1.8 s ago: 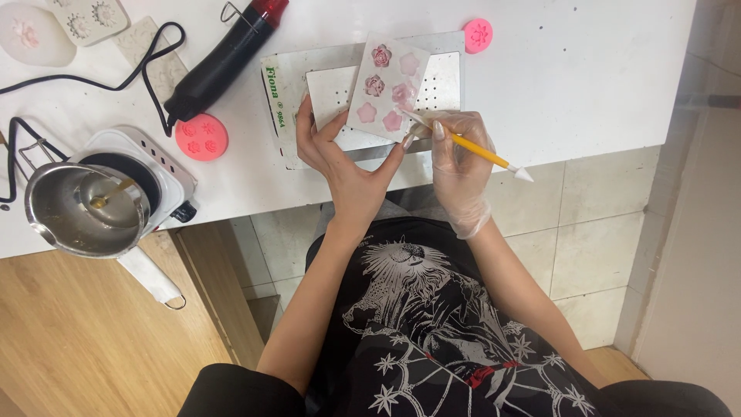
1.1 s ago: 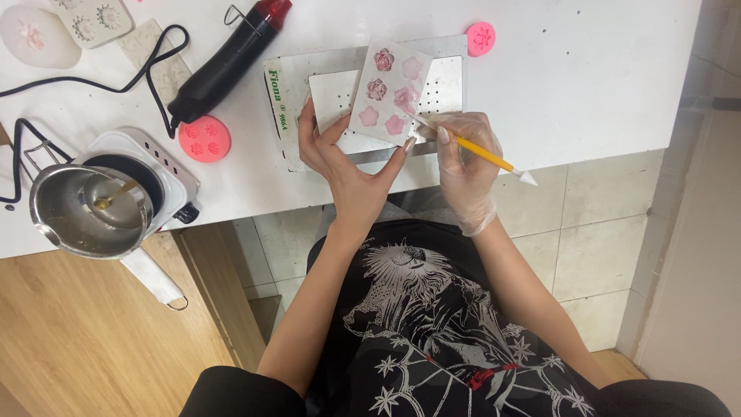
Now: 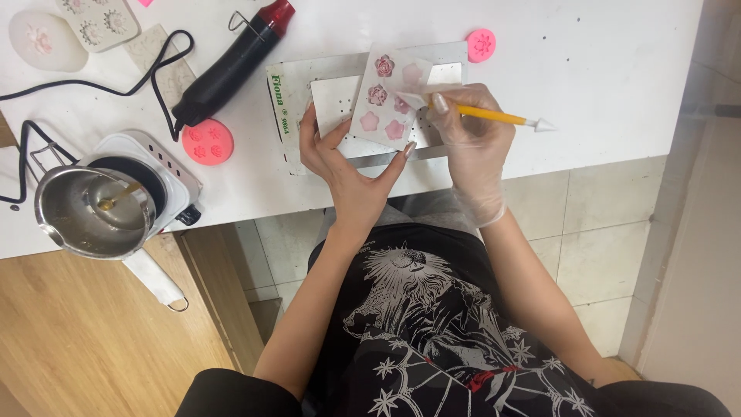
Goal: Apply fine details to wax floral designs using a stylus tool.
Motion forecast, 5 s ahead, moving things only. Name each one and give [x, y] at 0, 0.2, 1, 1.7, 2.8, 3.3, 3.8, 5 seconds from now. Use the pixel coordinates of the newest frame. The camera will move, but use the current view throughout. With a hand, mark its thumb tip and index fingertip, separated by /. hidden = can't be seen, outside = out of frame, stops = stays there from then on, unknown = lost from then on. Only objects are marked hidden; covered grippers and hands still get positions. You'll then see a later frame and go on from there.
yellow stylus with white tips: [477, 112] [463, 104] [450, 125] [457, 132] [478, 150] [475, 142] [473, 141] [492, 114]
right hand: [435, 101]/[437, 100] [424, 98]/[431, 96] [421, 114]/[426, 112] [431, 121]/[439, 121] [442, 140]/[447, 136] [442, 134]/[447, 132] [442, 134]/[447, 130] [456, 97]/[463, 101]

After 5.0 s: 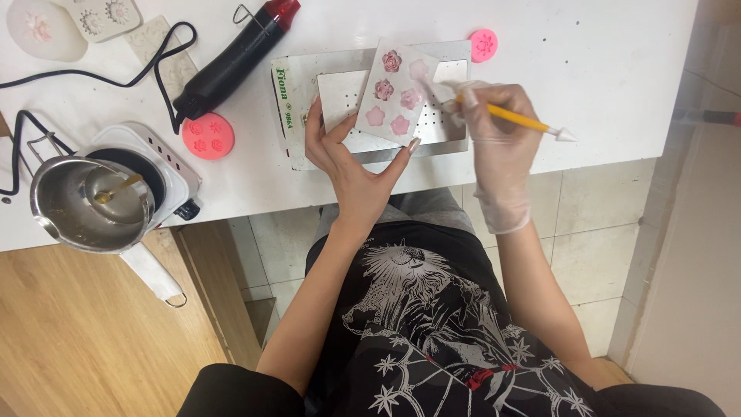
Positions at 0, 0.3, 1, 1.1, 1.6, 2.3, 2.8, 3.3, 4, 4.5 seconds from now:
yellow stylus with white tips: [500, 112] [504, 125] [496, 124] [495, 122] [493, 116] [495, 110] [493, 108] [493, 107] [495, 122] [492, 134]
right hand: [466, 94]/[471, 98] [469, 112]/[475, 111] [462, 115]/[468, 112] [462, 115]/[468, 111] [462, 109]/[468, 107] [461, 103]/[468, 100] [460, 99]/[467, 96] [459, 99]/[464, 96] [464, 107]/[473, 109] [459, 117]/[472, 120]

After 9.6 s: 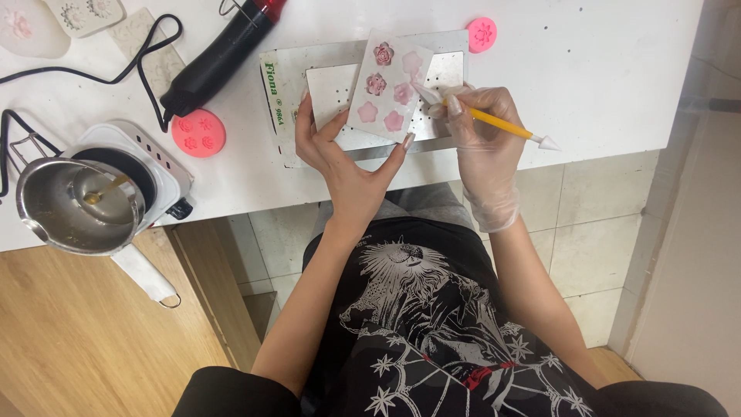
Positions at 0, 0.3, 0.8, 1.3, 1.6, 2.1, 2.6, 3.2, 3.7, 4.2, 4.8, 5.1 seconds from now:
yellow stylus with white tips: [487, 118] [489, 119] [488, 113] [488, 114] [486, 114] [488, 111] [476, 102] [487, 103] stops
right hand: [451, 103]/[461, 107] [455, 102]/[463, 105] [452, 99]/[456, 104] [455, 100]/[457, 104] [452, 101]/[453, 102] [456, 96]/[457, 99] [441, 90]/[442, 90] [455, 89]/[454, 97] [456, 87]/[456, 96] [451, 88]/[450, 94] [452, 88]/[452, 93] [454, 84]/[454, 89]

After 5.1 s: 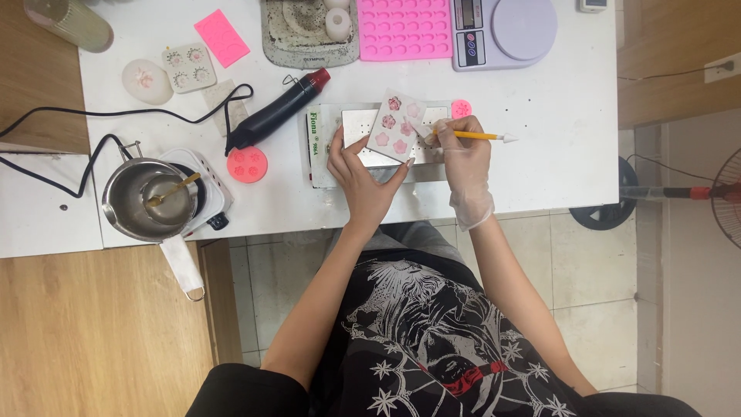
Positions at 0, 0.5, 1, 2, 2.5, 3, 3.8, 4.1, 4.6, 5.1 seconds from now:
yellow stylus with white tips: [465, 134] [457, 136] [461, 135] [461, 133] [464, 135] [452, 139] stops
right hand: [441, 124]/[441, 128] [432, 126]/[433, 132] [438, 124]/[439, 131] [438, 121]/[439, 127] [439, 123]/[440, 128] [427, 128]/[429, 132] stops

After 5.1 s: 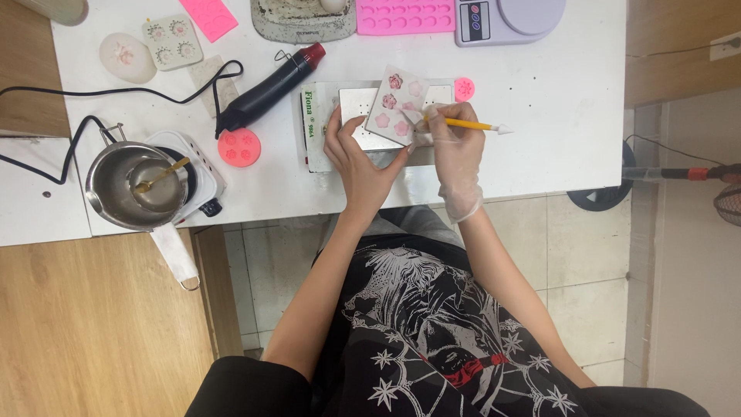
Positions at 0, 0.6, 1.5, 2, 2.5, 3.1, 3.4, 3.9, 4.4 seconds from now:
yellow stylus with white tips: [459, 123] [458, 119] [449, 107] [457, 109] [454, 111] [477, 119] [480, 119] [483, 120] [479, 113]
left hand: [409, 149]/[359, 116] [399, 134]/[391, 100] [396, 129]/[392, 101] [393, 126]/[391, 102] [388, 128]/[383, 101] [400, 133]/[390, 102] [400, 134]/[385, 98] stops
right hand: [431, 111]/[434, 116] [432, 107]/[434, 117] [418, 97]/[422, 104] [425, 99]/[431, 109] [423, 100]/[427, 109] [455, 106]/[456, 108] [458, 107]/[459, 110] [460, 107]/[459, 111] [458, 102]/[454, 102]

